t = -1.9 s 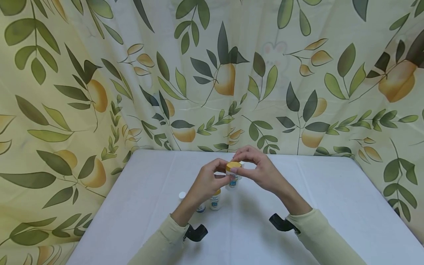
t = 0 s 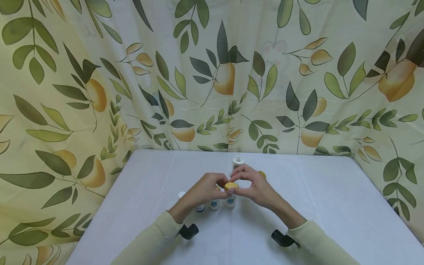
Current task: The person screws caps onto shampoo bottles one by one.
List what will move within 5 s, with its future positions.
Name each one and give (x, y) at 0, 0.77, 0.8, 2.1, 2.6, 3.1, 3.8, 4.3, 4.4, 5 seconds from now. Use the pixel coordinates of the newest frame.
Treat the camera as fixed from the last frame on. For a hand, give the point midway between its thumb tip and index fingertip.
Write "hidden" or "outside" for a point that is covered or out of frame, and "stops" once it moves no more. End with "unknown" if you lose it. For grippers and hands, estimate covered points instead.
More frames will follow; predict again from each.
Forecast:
left hand: (239, 191) (239, 193) (239, 193) (235, 172) (234, 163) (237, 158) (241, 159) (245, 164) (246, 164) (242, 161)
right hand: (236, 187) (236, 189) (236, 189) (252, 176) (261, 169) (266, 168) (270, 172) stops

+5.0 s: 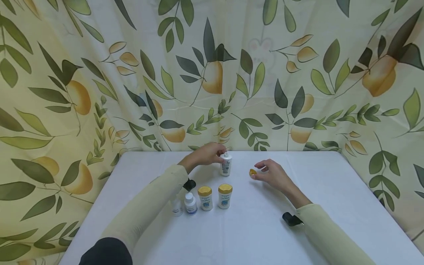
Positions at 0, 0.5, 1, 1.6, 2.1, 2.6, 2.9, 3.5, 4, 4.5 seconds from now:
white shampoo bottle: (226, 164) (222, 160) (217, 151) (214, 145) (213, 152) (212, 156) (211, 156) (207, 153) (208, 153) (202, 151)
left hand: (233, 160) (229, 155) (224, 147) (219, 139) (220, 145) (221, 147) (220, 146) (219, 146) stops

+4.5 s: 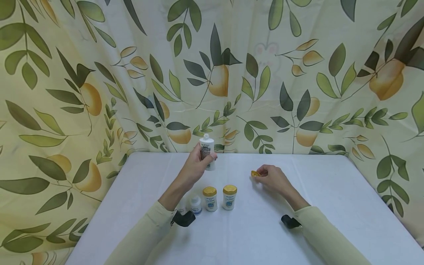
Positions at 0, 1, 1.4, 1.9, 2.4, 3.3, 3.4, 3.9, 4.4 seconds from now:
white shampoo bottle: (207, 152) (209, 151) (209, 152) (211, 153) (213, 156) (215, 159) (215, 160) (216, 162) (217, 164)
left hand: (221, 148) (222, 148) (223, 149) (222, 151) (223, 156) (223, 160) (224, 161) (224, 163) (226, 165)

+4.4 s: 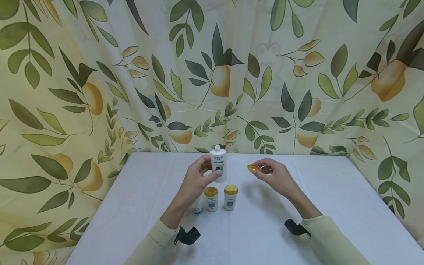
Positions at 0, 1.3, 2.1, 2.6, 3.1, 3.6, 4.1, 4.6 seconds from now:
white shampoo bottle: (219, 164) (225, 172) (228, 173) (229, 174) (229, 174) (231, 174) stops
yellow bottle cap: (254, 168) (247, 166) (244, 165) (245, 162) (244, 156) (243, 154) (238, 155) (237, 158)
left hand: (227, 165) (234, 172) (236, 174) (238, 174) (237, 175) (238, 175) stops
right hand: (260, 169) (253, 168) (250, 166) (250, 164) (248, 158) (249, 156) (246, 155) (244, 158)

